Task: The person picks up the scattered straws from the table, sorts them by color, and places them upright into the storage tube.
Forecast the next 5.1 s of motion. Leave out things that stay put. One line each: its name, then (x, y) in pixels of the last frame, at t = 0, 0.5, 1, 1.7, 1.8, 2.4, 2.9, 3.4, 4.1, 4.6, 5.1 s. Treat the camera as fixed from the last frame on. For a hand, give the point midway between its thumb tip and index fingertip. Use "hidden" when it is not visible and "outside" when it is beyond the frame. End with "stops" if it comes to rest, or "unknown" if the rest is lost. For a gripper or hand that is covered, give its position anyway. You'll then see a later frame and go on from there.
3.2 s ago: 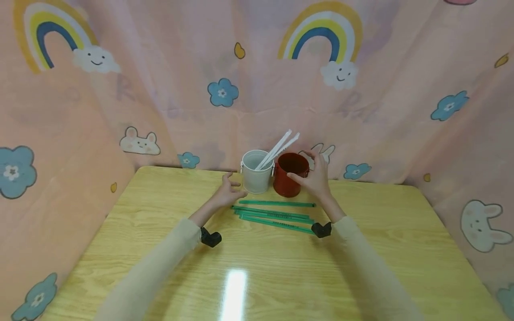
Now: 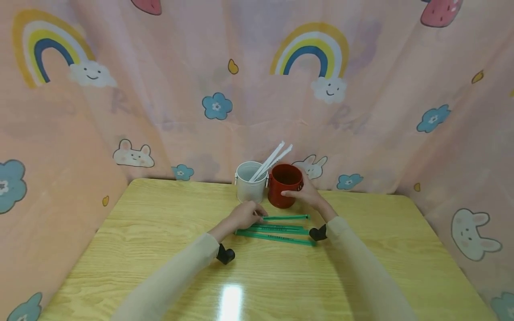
green wrapped straw: (271, 218) (268, 195) (270, 181) (283, 151) (284, 148) (286, 158) (293, 170) (303, 177) stops
left hand: (272, 216) (268, 201) (275, 184) (288, 159) (288, 156) (292, 160) (295, 173) (290, 175) (284, 200) (278, 213) (277, 221)

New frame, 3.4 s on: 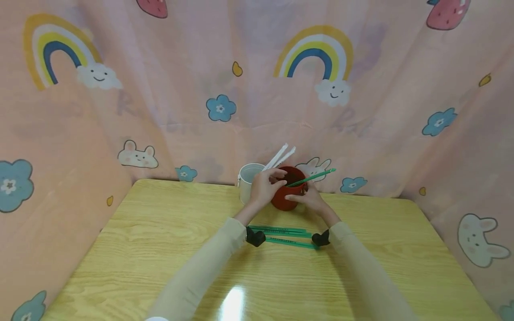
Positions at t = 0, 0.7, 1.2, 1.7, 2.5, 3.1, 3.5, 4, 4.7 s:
green wrapped straw: (267, 228) (267, 228) (267, 228) (267, 228) (264, 226) (261, 224) (259, 221) (267, 206) (275, 184)
left hand: (293, 177) (287, 202) (281, 216) (280, 223) (275, 224) (270, 223) (267, 222) (270, 210) (281, 185)

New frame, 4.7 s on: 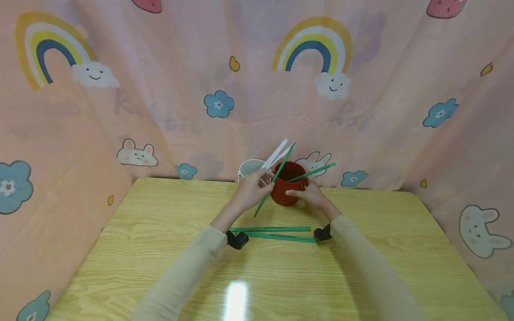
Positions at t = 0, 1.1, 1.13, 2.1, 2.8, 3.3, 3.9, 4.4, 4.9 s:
green wrapped straw: (275, 180) (282, 151) (283, 152) (298, 169) (304, 177) stops
left hand: (281, 181) (290, 151) (291, 152) (301, 174) (300, 188) (290, 206) (284, 220) (284, 226) (281, 231)

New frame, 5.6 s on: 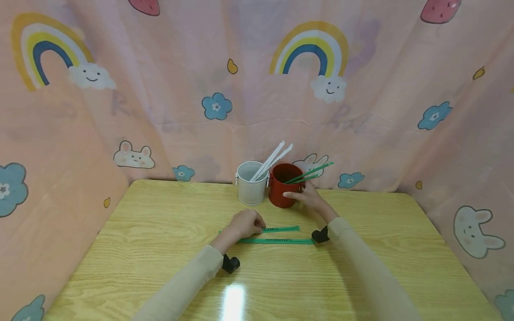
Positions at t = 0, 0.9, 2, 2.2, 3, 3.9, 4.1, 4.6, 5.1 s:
green wrapped straw: (259, 231) (259, 219) (265, 195) (268, 191) (276, 172) (281, 153) (280, 148) (282, 160) (285, 168)
left hand: (271, 230) (267, 217) (275, 192) (278, 189) (284, 169) (287, 153) (286, 149) (290, 151) (294, 165)

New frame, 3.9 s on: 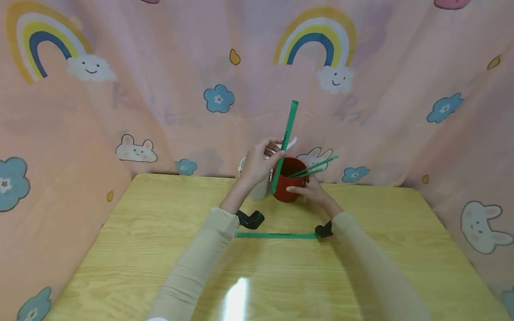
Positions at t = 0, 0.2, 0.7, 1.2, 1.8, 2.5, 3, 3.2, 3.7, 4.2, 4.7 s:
green wrapped straw: (284, 147) (283, 142) (286, 155) (289, 163) (302, 174) stops
left hand: (291, 147) (290, 144) (294, 146) (298, 160) (306, 169) (296, 177) (292, 192) (292, 201) (291, 220) (288, 231) (285, 235)

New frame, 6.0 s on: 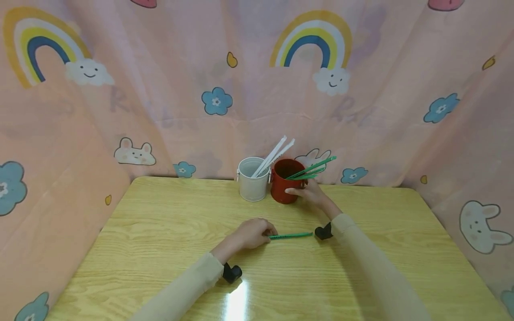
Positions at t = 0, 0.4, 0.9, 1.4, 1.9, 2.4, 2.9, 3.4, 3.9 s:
green wrapped straw: (273, 237) (273, 228) (273, 210) (274, 195) (275, 180) (282, 157) (288, 142) (292, 157) (301, 175)
left hand: (281, 237) (279, 229) (277, 212) (279, 197) (282, 180) (288, 160) (293, 146) (299, 157) (301, 170)

